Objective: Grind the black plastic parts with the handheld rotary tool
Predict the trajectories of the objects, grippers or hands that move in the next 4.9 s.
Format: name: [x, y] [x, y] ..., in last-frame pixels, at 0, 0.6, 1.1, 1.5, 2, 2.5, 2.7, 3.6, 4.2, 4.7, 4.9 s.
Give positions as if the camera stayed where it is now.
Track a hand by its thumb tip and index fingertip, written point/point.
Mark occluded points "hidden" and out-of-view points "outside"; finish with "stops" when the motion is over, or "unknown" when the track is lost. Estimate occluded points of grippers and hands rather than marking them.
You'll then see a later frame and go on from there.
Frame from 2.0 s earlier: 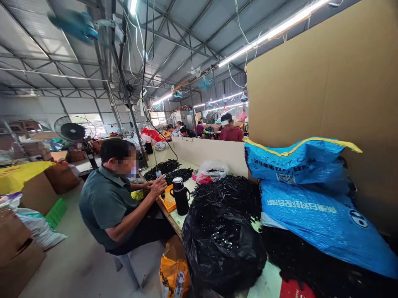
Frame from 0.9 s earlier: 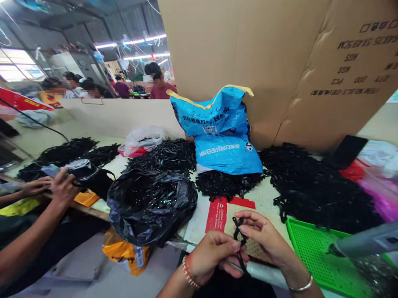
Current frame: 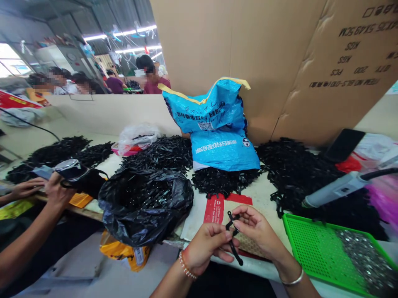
black plastic linkage part: [232, 234] [230, 231] [225, 225] [236, 238] [263, 225] [269, 226] stops
grey corded rotary tool: [336, 189] [336, 189] [336, 189] [336, 189] [346, 191] [372, 217] [380, 224] [369, 225] [369, 224] [364, 222] [353, 216]
left hand: [234, 234]/[235, 240] [232, 232]/[234, 238] [225, 225]/[217, 216] [235, 233]/[233, 233] [267, 220]/[260, 220] [274, 221]/[267, 220] [275, 221]/[267, 220] [276, 225]/[270, 221] [277, 224]/[270, 221] [275, 224]/[271, 222] [273, 227]/[269, 223]
right hand: [236, 222]/[235, 214] [234, 222]/[233, 214] [233, 223]/[233, 220] [244, 243]/[236, 234] [328, 208]/[364, 197] [336, 212]/[336, 207] [340, 218]/[340, 215] [334, 220]/[335, 217] [334, 220]/[335, 216] [330, 221]/[336, 221] unknown

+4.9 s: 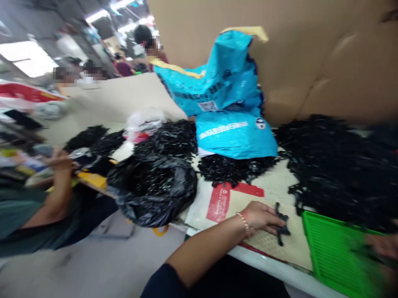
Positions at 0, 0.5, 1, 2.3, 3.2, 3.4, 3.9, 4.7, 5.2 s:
grey corded rotary tool: outside [394, 222] [367, 215] [367, 215] [367, 217] [366, 217] [336, 202] outside outside

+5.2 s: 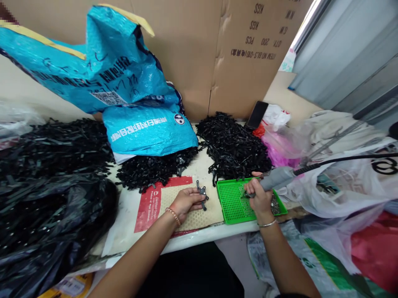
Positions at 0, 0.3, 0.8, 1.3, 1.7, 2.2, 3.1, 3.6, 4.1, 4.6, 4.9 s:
grey corded rotary tool: [272, 180] [267, 180] [264, 180] [261, 181] [233, 175] [232, 175] [233, 176] [228, 177] [220, 180] [270, 174] [267, 174]
right hand: [253, 179]/[254, 175] [249, 179]/[251, 175] [247, 180]/[248, 178] [239, 180]/[239, 173] [214, 176]/[216, 172] [214, 175]/[215, 172] [213, 177]/[215, 173] [209, 180]/[211, 177] [205, 187]/[205, 179] [254, 173]/[255, 169] [250, 174]/[251, 170]

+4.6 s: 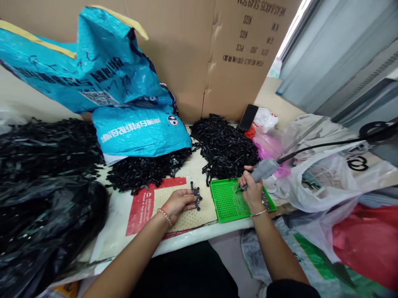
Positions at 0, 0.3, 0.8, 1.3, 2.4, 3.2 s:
grey corded rotary tool: [260, 173] [257, 173] [255, 175] [253, 175] [219, 168] [219, 169]
right hand: [245, 172]/[246, 169] [242, 173]/[243, 170] [239, 175]/[241, 172] [238, 175]/[240, 172] [202, 170]/[204, 168] [202, 171]/[204, 169]

